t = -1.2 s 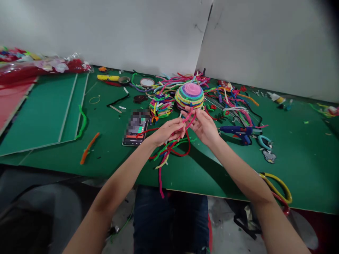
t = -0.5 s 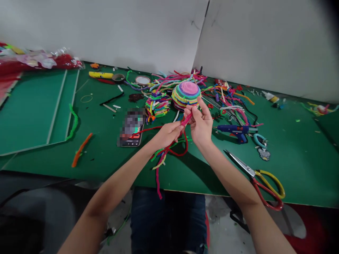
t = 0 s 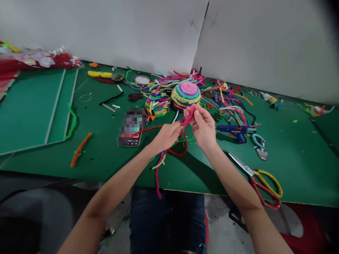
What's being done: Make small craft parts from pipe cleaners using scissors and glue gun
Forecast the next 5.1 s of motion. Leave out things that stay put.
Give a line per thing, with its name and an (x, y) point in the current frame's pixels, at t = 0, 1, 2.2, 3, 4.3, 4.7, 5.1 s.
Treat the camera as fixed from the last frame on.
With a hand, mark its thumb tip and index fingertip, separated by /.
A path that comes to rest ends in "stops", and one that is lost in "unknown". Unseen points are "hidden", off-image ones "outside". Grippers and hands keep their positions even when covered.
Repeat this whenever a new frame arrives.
pink pipe cleaner pieces: (188, 118) (187, 120) (192, 123) (198, 144) (199, 142) stops
left hand: (183, 127)/(180, 134) (185, 133)/(185, 140) (184, 129)/(184, 127) (191, 152)/(192, 155) (191, 154)/(187, 151) (192, 154)/(187, 158) (191, 154)/(187, 158)
right hand: (196, 110)/(194, 106) (191, 115)/(189, 107) (206, 113)/(204, 121) (210, 131)/(209, 135) (214, 128)/(209, 132) stops

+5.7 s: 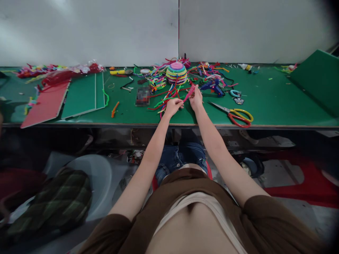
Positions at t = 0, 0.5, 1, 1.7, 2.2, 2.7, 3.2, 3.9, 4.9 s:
pink pipe cleaner pieces: (189, 94) (186, 92) (184, 94) stops
right hand: (195, 85)/(192, 87) (180, 92)/(180, 94) (178, 95)/(181, 98) (179, 94)/(183, 99) (184, 90)/(185, 95) (185, 88)/(186, 92) (189, 86)/(189, 90) (186, 88)/(185, 89) (189, 86)/(191, 89)

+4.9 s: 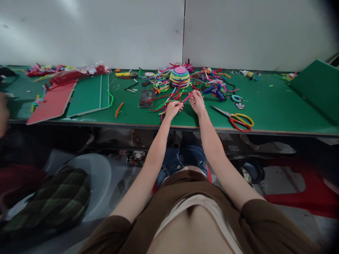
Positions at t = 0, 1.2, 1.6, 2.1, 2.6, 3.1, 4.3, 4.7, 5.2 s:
pink pipe cleaner pieces: (187, 98) (189, 101) (190, 102) (187, 102) (194, 106) (191, 113) (186, 107) (174, 100) (175, 99)
curved red pipe cleaner: hidden hidden hidden hidden (179, 108) (179, 108) (179, 108) (181, 103) (193, 109)
left hand: (183, 103)/(183, 107) (181, 106)/(180, 109) (185, 106)/(182, 113) (186, 103)/(183, 112) (191, 110)/(188, 114) (190, 116)/(189, 121) (186, 109)/(187, 115) (174, 100)/(174, 107) (172, 100)/(171, 104)
right hand: (192, 90)/(194, 93) (199, 89)/(199, 95) (196, 89)/(198, 95) (187, 93)/(190, 99) (199, 99)/(200, 105) (196, 105)/(197, 109) (189, 102)/(188, 104) (181, 97)/(183, 97) (200, 96)/(202, 100)

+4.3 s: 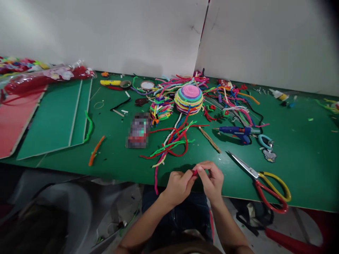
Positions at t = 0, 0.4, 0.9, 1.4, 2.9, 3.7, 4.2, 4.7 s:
pink pipe cleaner pieces: (194, 172) (177, 155) (177, 141) (198, 138) (184, 136) (185, 138) (189, 142) (182, 136)
curved red pipe cleaner: (184, 154) (186, 145) (203, 162) (214, 149) (188, 168) (191, 173) (195, 172) (191, 162)
scissors with red and yellow handles: (260, 179) (260, 179) (260, 179) (260, 179) (233, 171) (222, 168) (221, 171) (226, 170)
left hand: (194, 175)/(194, 179) (176, 159)/(174, 165) (173, 145)/(172, 146) (208, 146)/(207, 138) (192, 139)/(185, 142) (192, 141)/(187, 145) (195, 146)/(191, 149) (191, 138)/(187, 142)
right hand: (199, 167)/(197, 170) (187, 142)/(189, 137) (216, 148)/(218, 153) (226, 149)/(223, 152) (235, 185)/(225, 174) (221, 180)/(221, 176) (217, 176)/(228, 187) (225, 181)/(223, 180)

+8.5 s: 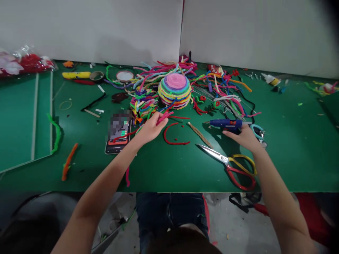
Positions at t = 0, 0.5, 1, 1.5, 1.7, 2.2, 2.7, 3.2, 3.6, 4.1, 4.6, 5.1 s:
pink pipe cleaner pieces: (164, 117) (166, 124) (170, 130) (170, 130) (169, 129) (170, 130) (168, 129) (176, 133) (178, 134) (178, 134) (178, 135) (179, 138)
blue glue gun: (229, 125) (221, 121) (214, 126) (212, 127) (213, 126) (211, 127) (215, 124) (212, 127) (211, 128) stops
left hand: (167, 120)/(164, 123) (167, 126)/(167, 133) (172, 131)/(171, 139) (172, 132)/(170, 141) (171, 131)/(169, 139) (172, 132)/(170, 140) (172, 130)/(168, 139) (173, 133)/(170, 144) (175, 136)/(176, 142) (174, 136)/(173, 144) (175, 136)/(175, 145) (176, 137)/(174, 147)
right hand: (224, 132)/(229, 127) (210, 130)/(213, 130) (203, 135)/(206, 135) (202, 135)/(204, 135) (202, 135)/(205, 135) (201, 136)/(203, 137) (204, 131)/(207, 131) (202, 136)/(206, 135) (202, 136)/(205, 136) stops

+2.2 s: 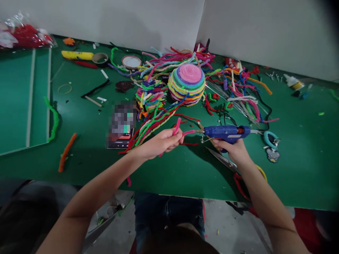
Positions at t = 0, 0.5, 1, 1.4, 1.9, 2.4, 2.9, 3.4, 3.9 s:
pink pipe cleaner pieces: (180, 131) (178, 129) (187, 135) (188, 136) (188, 136) (188, 137) (189, 140) (185, 136) (174, 117)
blue glue gun: (228, 133) (233, 129) (230, 134) (228, 134) (229, 134) (228, 134) (226, 136) (241, 135) (241, 135)
left hand: (183, 134)/(179, 143) (182, 131)/(177, 141) (183, 135)/(178, 146) (186, 139)/(184, 144) (184, 138)/(182, 146) (185, 138)/(183, 147) (186, 140)/(182, 149) (182, 135)/(178, 144) (170, 119)/(171, 129)
right hand: (212, 140)/(214, 140) (217, 135)/(220, 135) (215, 140)/(218, 139) (214, 140)/(217, 141) (215, 141)/(218, 141) (215, 141)/(217, 142) (215, 142)/(216, 142) (226, 140)/(231, 136) (246, 138)/(276, 118)

